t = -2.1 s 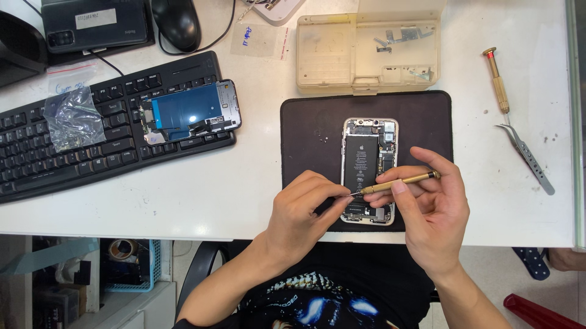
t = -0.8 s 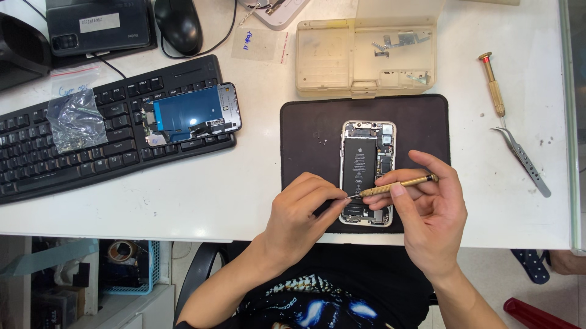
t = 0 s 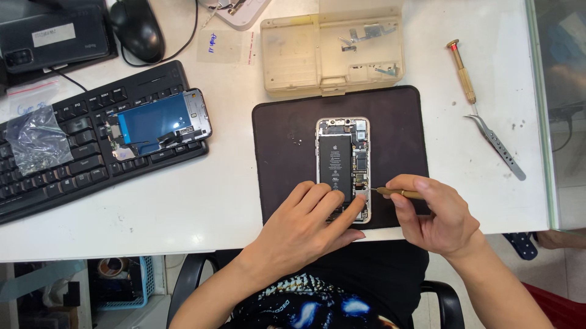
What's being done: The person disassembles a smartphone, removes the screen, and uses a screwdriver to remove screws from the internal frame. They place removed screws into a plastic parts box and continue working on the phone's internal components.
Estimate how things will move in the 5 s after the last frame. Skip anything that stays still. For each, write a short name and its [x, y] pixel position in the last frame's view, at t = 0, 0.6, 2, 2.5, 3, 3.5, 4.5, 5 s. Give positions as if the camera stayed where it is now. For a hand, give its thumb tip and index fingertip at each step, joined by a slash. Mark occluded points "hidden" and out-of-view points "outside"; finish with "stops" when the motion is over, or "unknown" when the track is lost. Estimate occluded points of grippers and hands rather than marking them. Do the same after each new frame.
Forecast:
brass screwdriver with black cap: [405, 193] [400, 189] [380, 188] [380, 191] [381, 192] [375, 192] [441, 161] [404, 28]
left hand: [359, 238]/[360, 198] [360, 237]/[360, 199] [359, 235]/[361, 199] [358, 232]/[361, 198] [357, 233]/[360, 198] [356, 233]/[359, 197] [350, 231]/[352, 205] [329, 216]/[325, 201]
right hand: [396, 195]/[419, 182] [389, 192]/[408, 173] [377, 197]/[381, 183] [377, 198]/[382, 181] [376, 197]/[383, 182] [374, 195]/[380, 184] [409, 157]/[411, 134] [379, 40]/[383, 32]

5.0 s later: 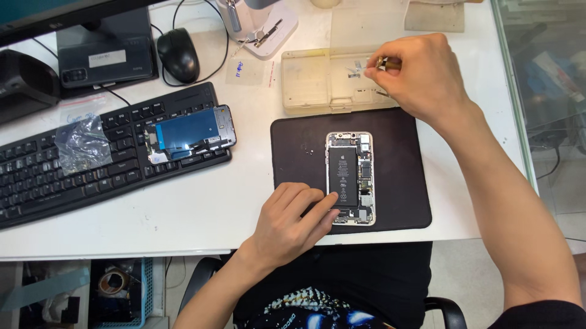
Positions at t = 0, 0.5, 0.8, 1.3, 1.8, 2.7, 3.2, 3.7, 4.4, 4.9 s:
brass screwdriver with black cap: [390, 64] [380, 72] [376, 74] [376, 71] [388, 110] [415, 192] [399, 177] [392, 178] [390, 177] [393, 184]
small metal bracket: [353, 76] [351, 76] [349, 82] [350, 82] [358, 118] [374, 192] [368, 182] stops
left hand: [336, 212]/[333, 197] [334, 211]/[332, 199] [333, 211]/[331, 199] [332, 211]/[330, 199] [330, 204]/[329, 189] [368, 199]/[365, 196] [353, 194]/[355, 177] [354, 197]/[358, 182] [351, 201]/[360, 184] [356, 202]/[357, 182]
right hand: [372, 72]/[374, 67] [361, 75]/[365, 70] [362, 78]/[364, 74] [357, 82]/[359, 76] [366, 140]/[371, 133] [384, 198]/[382, 191] [376, 182]/[377, 183] [367, 186]/[369, 184] [367, 186]/[371, 188] [371, 193]/[370, 184]

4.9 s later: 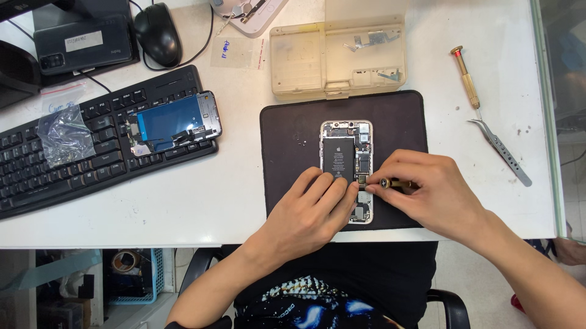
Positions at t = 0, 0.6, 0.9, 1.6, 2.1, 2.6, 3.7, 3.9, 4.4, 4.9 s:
brass screwdriver with black cap: [396, 184] [406, 197] [394, 197] [453, 191] [418, 172] [408, 170] [412, 179] [403, 188] [339, 118] [321, 123]
left hand: [351, 205]/[353, 183] [352, 211]/[354, 183] [346, 207]/[354, 187] [346, 211]/[356, 188] [344, 210]/[356, 187] [344, 212]/[356, 189] [348, 210]/[351, 184] [348, 210]/[351, 186] [303, 192]/[302, 179] [303, 192]/[301, 182]
right hand: [370, 193]/[369, 183] [391, 196]/[380, 180] [383, 201]/[372, 184] [484, 168]/[430, 165] [392, 178]/[443, 129] [383, 178]/[424, 134] [384, 184]/[432, 145] [378, 191]/[423, 156] [323, 129]/[348, 106] [307, 132]/[326, 112]

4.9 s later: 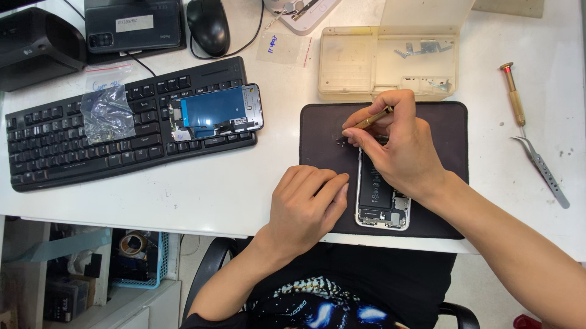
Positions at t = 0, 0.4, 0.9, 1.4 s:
brass screwdriver with black cap: [370, 120] [421, 131] [427, 170] [457, 172]
tiny screw: [342, 141] [354, 154] [372, 172] [392, 183]
left hand: [345, 187]/[345, 177] [348, 186]/[345, 173] [377, 187]/[369, 173] [348, 175]/[345, 163]
right hand: [352, 128]/[377, 109] [397, 134]/[434, 117] [406, 172]/[451, 160] [436, 172]/[482, 157]

